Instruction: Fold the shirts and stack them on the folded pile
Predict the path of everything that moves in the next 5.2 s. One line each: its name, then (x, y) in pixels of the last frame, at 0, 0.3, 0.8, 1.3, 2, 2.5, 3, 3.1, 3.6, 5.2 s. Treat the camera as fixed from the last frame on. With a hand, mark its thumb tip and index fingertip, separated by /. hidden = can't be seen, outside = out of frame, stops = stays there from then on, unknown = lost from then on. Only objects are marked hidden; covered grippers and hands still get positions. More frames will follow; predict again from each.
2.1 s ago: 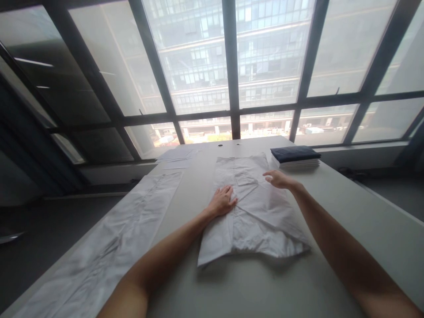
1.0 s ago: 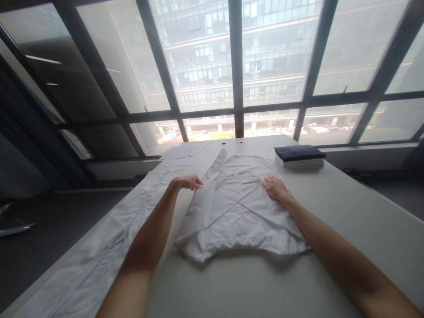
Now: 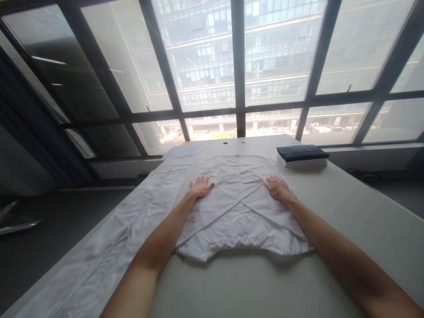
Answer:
left hand: (214, 183)/(209, 178) (214, 184)/(209, 179) (226, 191)/(229, 184) (226, 190)/(229, 182) (224, 188)/(231, 182) (168, 164)/(170, 166) (149, 169)/(152, 168) (170, 181)/(172, 177) (168, 191)/(167, 188) (138, 202)/(137, 197)
right hand: (266, 184)/(266, 180) (266, 184)/(266, 180) (266, 183)/(264, 181) (260, 178)/(257, 173) (248, 185)/(240, 185) (253, 189)/(250, 189) stops

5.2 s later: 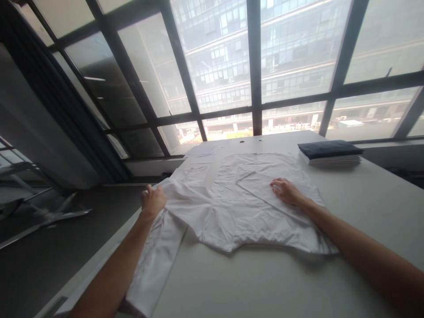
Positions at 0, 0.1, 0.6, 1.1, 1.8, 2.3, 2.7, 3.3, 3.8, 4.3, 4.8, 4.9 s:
white long-sleeved shirt: (258, 198) (257, 198) (258, 200) (258, 196) (260, 194) (262, 193) (264, 194) (264, 194) (264, 194) (266, 198) stops
left hand: (167, 194)/(165, 190) (173, 189)/(173, 184) (230, 181)/(234, 179) (232, 183)/(234, 179) (232, 182)/(233, 178) (232, 182)/(233, 177) (238, 184)/(239, 179) (246, 189)/(246, 183) (250, 220)/(247, 211) (252, 228)/(254, 206) (281, 236)/(290, 234) (286, 253)/(301, 244)
right hand: (274, 188)/(270, 186) (273, 187)/(270, 185) (238, 188)/(238, 185) (249, 172)/(248, 169) unknown

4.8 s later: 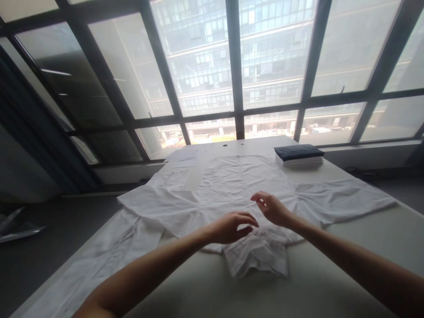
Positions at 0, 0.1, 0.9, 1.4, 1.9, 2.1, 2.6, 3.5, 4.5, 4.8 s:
left hand: (254, 233)/(262, 231) (259, 249)/(272, 238) (248, 205)/(258, 210) (243, 202)/(248, 202) (242, 201)/(248, 201) (241, 200)/(247, 200) (234, 194)/(247, 199) stops
right hand: (257, 202)/(251, 202) (255, 202)/(247, 200) (260, 205)/(247, 194) (253, 208)/(250, 198) stops

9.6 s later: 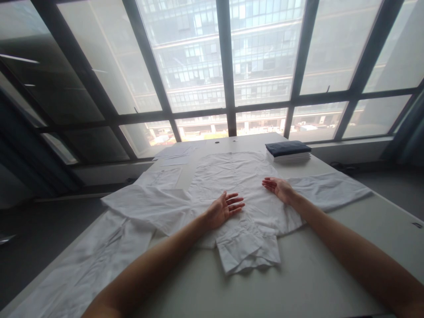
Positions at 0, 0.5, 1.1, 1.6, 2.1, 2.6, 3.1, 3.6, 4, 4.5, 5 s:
right hand: (268, 181)/(268, 178) (286, 173)/(284, 171) (279, 182)/(273, 180) (280, 183)/(270, 183) (275, 190)/(265, 189) (280, 185)/(270, 186) (270, 195)/(264, 196) (279, 188)/(274, 186) (262, 204)/(257, 206) (268, 202)/(262, 207) (267, 197)/(258, 196)

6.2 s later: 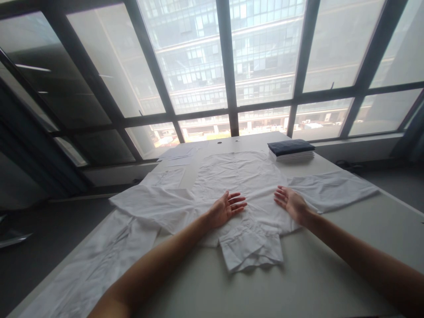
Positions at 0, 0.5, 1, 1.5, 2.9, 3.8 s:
right hand: (280, 189)/(278, 187) (286, 187)/(282, 184) (275, 188)/(265, 191) (293, 182)/(283, 180) (268, 194)/(260, 198) (268, 194)/(260, 199)

